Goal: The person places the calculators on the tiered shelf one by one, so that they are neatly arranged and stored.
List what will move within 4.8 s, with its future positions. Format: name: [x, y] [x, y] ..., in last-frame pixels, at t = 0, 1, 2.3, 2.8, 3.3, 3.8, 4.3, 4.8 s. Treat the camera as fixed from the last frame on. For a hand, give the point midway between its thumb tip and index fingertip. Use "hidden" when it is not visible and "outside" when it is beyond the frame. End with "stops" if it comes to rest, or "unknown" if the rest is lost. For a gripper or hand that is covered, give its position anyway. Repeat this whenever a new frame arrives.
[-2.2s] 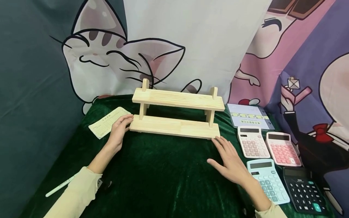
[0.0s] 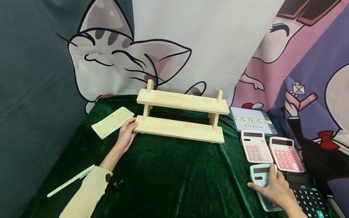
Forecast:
light blue calculator: [270, 187] [263, 174] [220, 143] [194, 131] [177, 117] [172, 97] [171, 97] [169, 95]
right hand: [264, 174] [256, 161] [212, 135] [187, 124] [171, 110] [166, 89] [164, 91] [172, 97]

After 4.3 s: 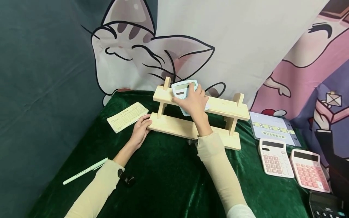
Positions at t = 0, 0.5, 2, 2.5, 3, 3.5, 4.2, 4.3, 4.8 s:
light blue calculator: [189, 97] [188, 96] [184, 94] [180, 94] stops
right hand: [181, 90] [190, 97] [185, 105] [180, 106] [180, 106] [179, 106] [186, 106] [188, 107] [226, 123]

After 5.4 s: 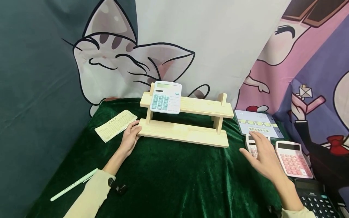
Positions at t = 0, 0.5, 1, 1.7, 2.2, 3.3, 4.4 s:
black calculator: [315, 201] [315, 201] [315, 201] [314, 201] [309, 197] [258, 148] [235, 119]
right hand: [246, 141] [286, 155] [307, 178] [307, 193] [304, 185] [256, 140] [231, 112]

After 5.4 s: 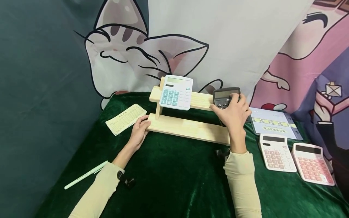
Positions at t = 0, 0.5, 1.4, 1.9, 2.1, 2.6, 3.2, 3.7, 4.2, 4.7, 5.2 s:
black calculator: [228, 106] [222, 105] [221, 102] [222, 99] stops
right hand: [222, 100] [218, 98] [214, 107] [214, 103] [213, 103] [214, 103] [231, 103] [264, 126] [274, 136] [271, 141] [272, 141]

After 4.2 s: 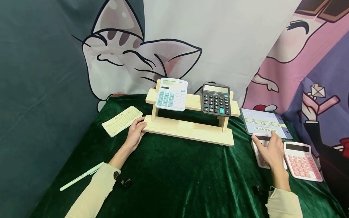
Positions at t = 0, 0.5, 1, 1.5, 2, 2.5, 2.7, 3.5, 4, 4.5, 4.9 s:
pale pink calculator: [269, 151] [269, 151] [269, 151] [270, 151] [267, 146] [263, 144] [261, 143] [230, 150] [195, 140] [177, 128] [175, 126]
right hand: [265, 135] [263, 140] [263, 140] [264, 140] [264, 136] [260, 131] [258, 130] [222, 136] [187, 131] [167, 120] [165, 116]

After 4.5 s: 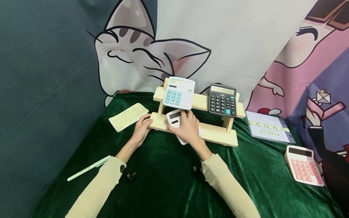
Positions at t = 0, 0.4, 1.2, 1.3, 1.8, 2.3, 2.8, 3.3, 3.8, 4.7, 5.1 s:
pale pink calculator: [183, 126] [181, 124] [180, 124] [180, 124] [177, 121] [174, 120] stops
right hand: [174, 118] [172, 114] [182, 127] [181, 129] [173, 127] [168, 125] [167, 126] [169, 125] [185, 129] [253, 142] [277, 146]

